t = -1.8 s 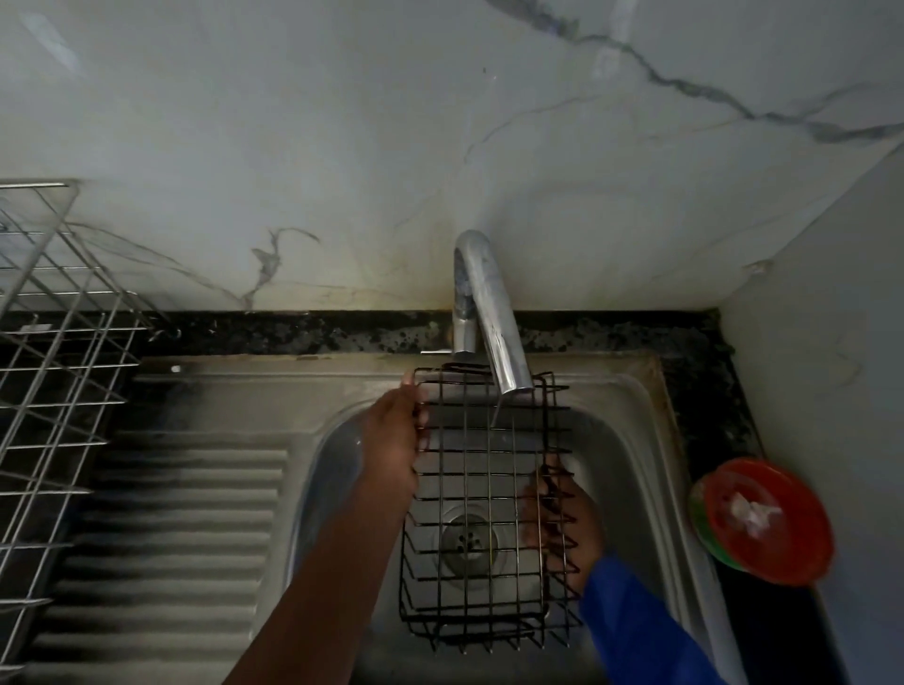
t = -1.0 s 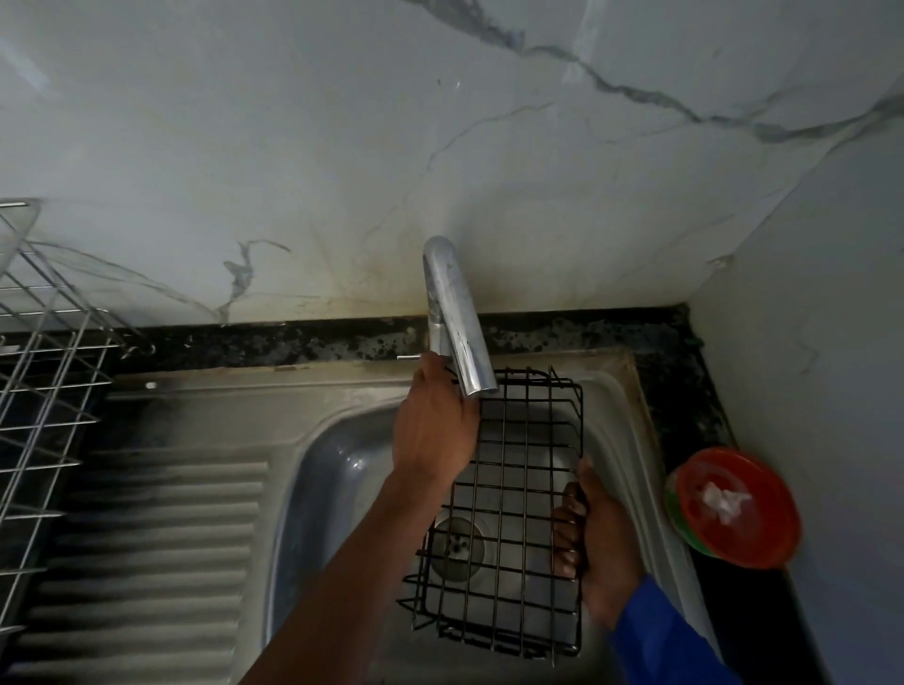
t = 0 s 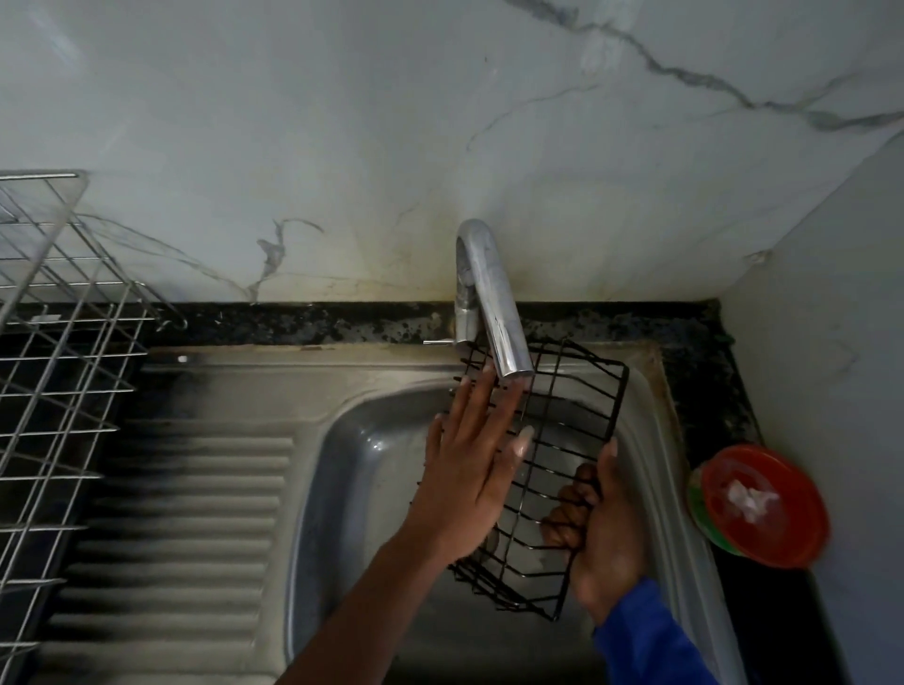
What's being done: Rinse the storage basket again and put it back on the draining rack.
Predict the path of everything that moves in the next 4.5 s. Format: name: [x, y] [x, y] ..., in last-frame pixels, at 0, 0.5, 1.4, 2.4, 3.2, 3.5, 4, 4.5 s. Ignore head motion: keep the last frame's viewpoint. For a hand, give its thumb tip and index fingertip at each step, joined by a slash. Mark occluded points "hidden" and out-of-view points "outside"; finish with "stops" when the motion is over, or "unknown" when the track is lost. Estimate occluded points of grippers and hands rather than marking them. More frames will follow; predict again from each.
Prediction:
black wire storage basket: [528, 477] [495, 486] [543, 423] [515, 434] [460, 518] [464, 523] [498, 507] [503, 475]
left hand: [517, 438]/[512, 379] [492, 426]/[493, 427] [531, 408]/[497, 362] [532, 365]/[513, 352] [480, 515]/[405, 450] [487, 548]/[395, 461] [449, 511]/[412, 455] [454, 490]/[420, 434]
right hand: [607, 444]/[587, 498] [574, 455]/[535, 490] [650, 418]/[617, 452] [618, 426]/[583, 459] [444, 417]/[427, 445] [418, 438]/[409, 447] [476, 376]/[464, 388] [448, 501]/[457, 423]

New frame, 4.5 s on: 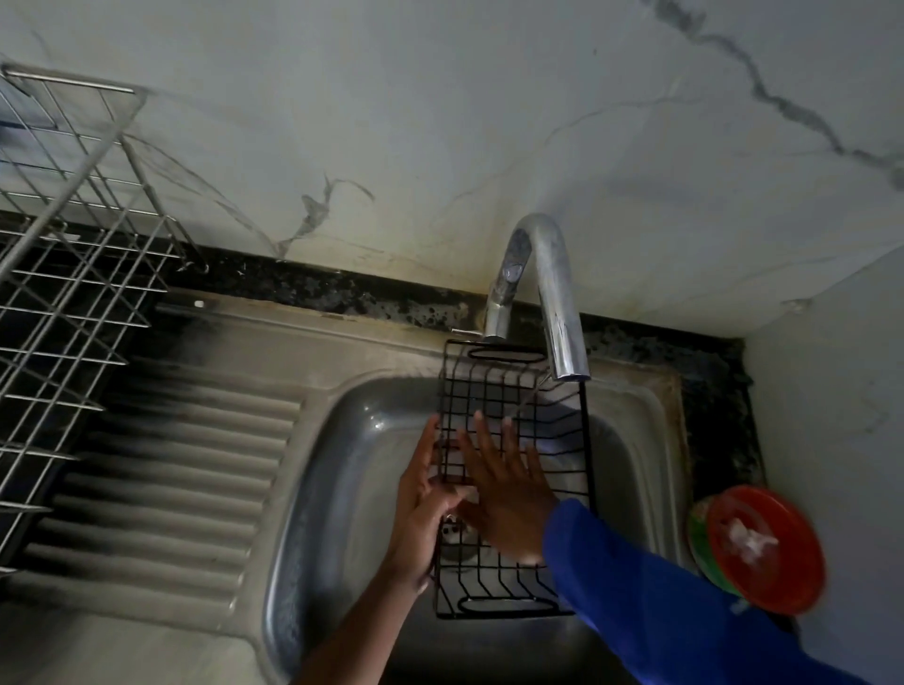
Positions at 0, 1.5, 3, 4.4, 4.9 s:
black wire storage basket: [514, 477] [543, 476] [485, 450] [467, 421] [453, 411]
left hand: [465, 485]/[433, 423] [476, 480]/[460, 421] [494, 541]/[454, 470] [503, 525]/[458, 455] [496, 505]/[441, 431]
right hand: [452, 494]/[473, 418] [460, 458]/[476, 387] [443, 516]/[435, 433] [483, 452]/[517, 392] [503, 412]/[513, 376]

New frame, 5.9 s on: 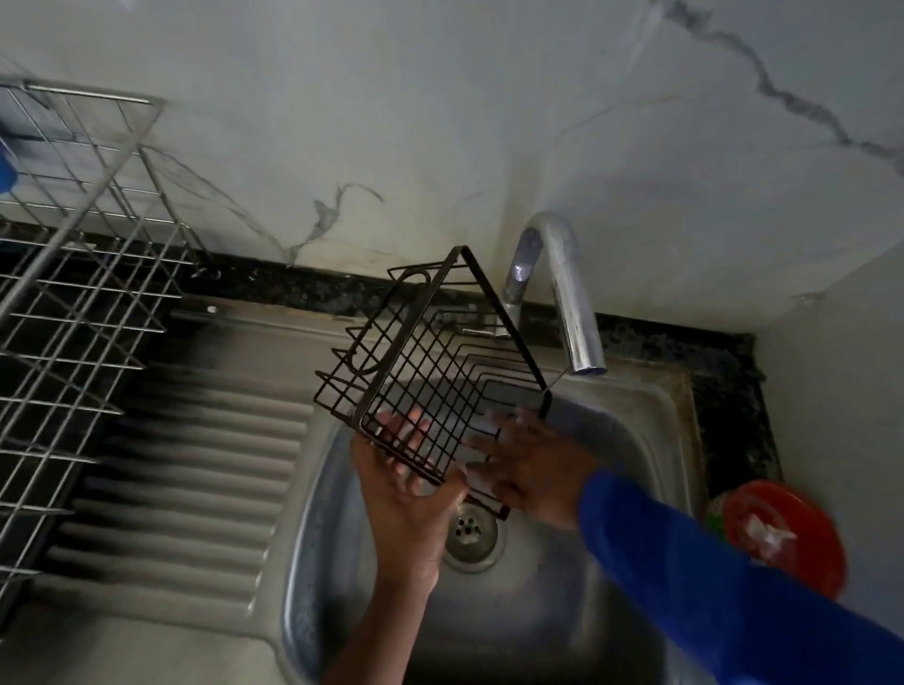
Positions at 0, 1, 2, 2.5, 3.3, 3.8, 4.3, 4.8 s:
black wire storage basket: [435, 381] [440, 417] [466, 526] [493, 487] [562, 527] [542, 516] [536, 508] [560, 516]
left hand: [470, 468]/[405, 413] [457, 414]/[384, 369] [460, 485]/[412, 474] [480, 468]/[443, 454] [507, 519]/[517, 508] [487, 504]/[505, 490] [472, 481]/[505, 479] [518, 376]/[533, 377]
right hand: [492, 473]/[467, 438] [523, 499]/[487, 469] [494, 468]/[463, 422] [529, 492]/[509, 482] [485, 413]/[502, 408] [524, 397]/[537, 396] [566, 380]/[562, 371] [629, 400]/[630, 379]

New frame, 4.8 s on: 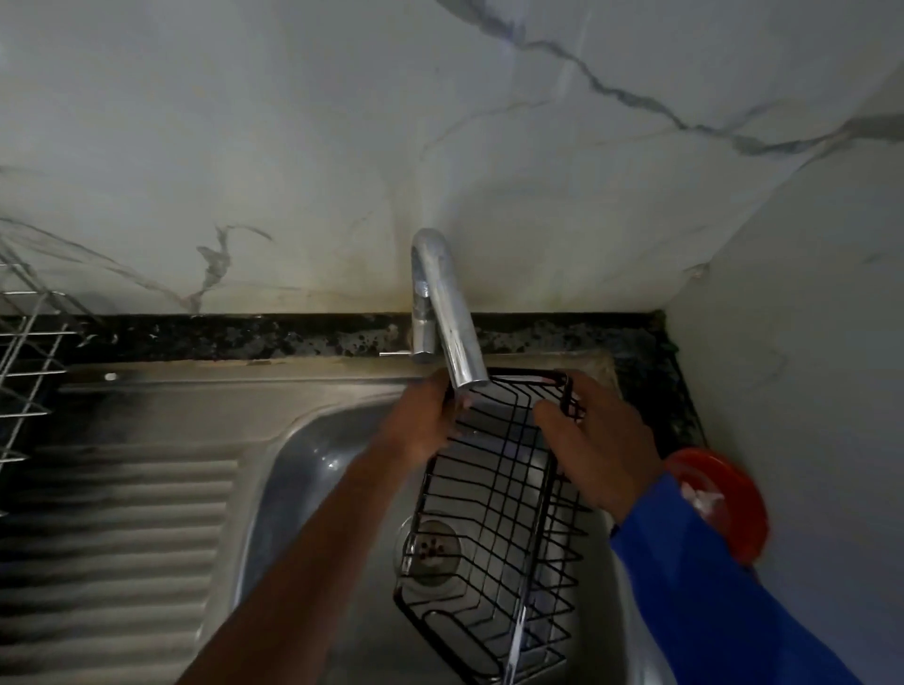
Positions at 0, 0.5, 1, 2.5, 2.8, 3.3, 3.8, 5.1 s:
black wire storage basket: [497, 525] [530, 479] [496, 469] [465, 425] [401, 448] [320, 488] [329, 500] [372, 553]
left hand: [444, 390]/[458, 388] [451, 473]/[467, 452] [447, 393]/[454, 382] [360, 446]/[385, 419] [343, 506]/[313, 480] [289, 573]/[240, 536] [312, 573]/[256, 546] [312, 604]/[297, 577]
right hand: [539, 399]/[541, 377] [604, 363]/[602, 383] [565, 362]/[571, 327] [581, 447]/[586, 415] [504, 406]/[502, 387] [411, 447]/[442, 399] [442, 445]/[437, 430] [465, 416]/[476, 436]

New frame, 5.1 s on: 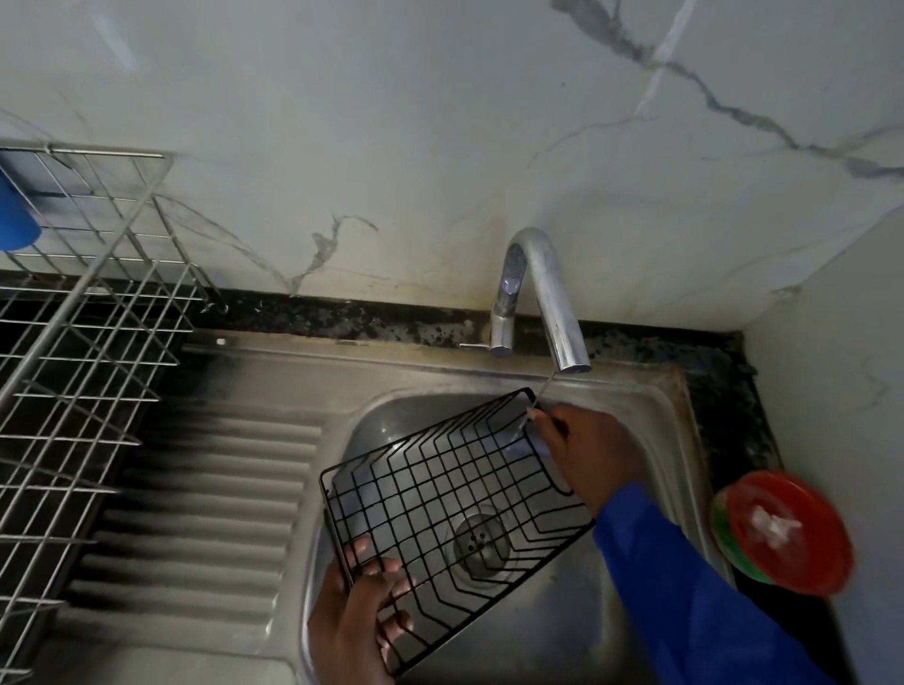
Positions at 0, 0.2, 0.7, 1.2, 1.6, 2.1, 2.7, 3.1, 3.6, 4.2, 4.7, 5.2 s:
black wire storage basket: [452, 520] [459, 507] [494, 505] [490, 521] [496, 522] [501, 525] [501, 525] [501, 525] [495, 524] [519, 552] [541, 631] outside
chrome faucet lever: [475, 346] [475, 346] [475, 346] [475, 346] [475, 346] [475, 345] [503, 337] stops
left hand: [388, 562]/[375, 536] [406, 554]/[403, 532] [424, 538]/[432, 517] [397, 517]/[402, 528] [402, 528]/[402, 523] [479, 356]/[491, 354] [484, 434]/[504, 435] [463, 514]/[474, 520] [428, 520]/[405, 511] [337, 515]/[385, 509] [345, 539]/[362, 579] [381, 572]/[376, 597]
right hand: [539, 410]/[546, 431] [521, 402]/[509, 393] [572, 451]/[575, 432] [584, 504]/[575, 509] [589, 503]/[579, 502] [497, 404]/[489, 401] [509, 417]/[498, 428] [514, 520]/[506, 525] [570, 533]/[576, 510] [646, 490]/[608, 500] [698, 566]/[646, 517] [619, 601]/[607, 589]

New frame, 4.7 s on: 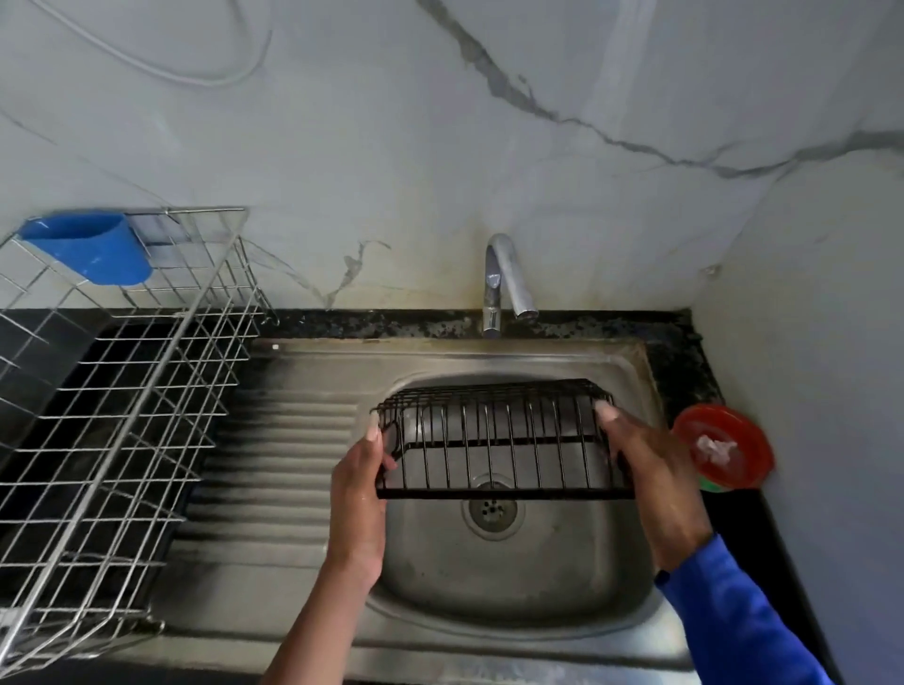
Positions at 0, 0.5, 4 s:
black wire storage basket: [500, 441] [469, 505] [28, 423]
left hand: [383, 431]/[395, 468] [407, 458]/[405, 498] [26, 482]/outside
right hand: [603, 415]/[585, 411] [565, 456]/[572, 479] [147, 354]/[157, 338]

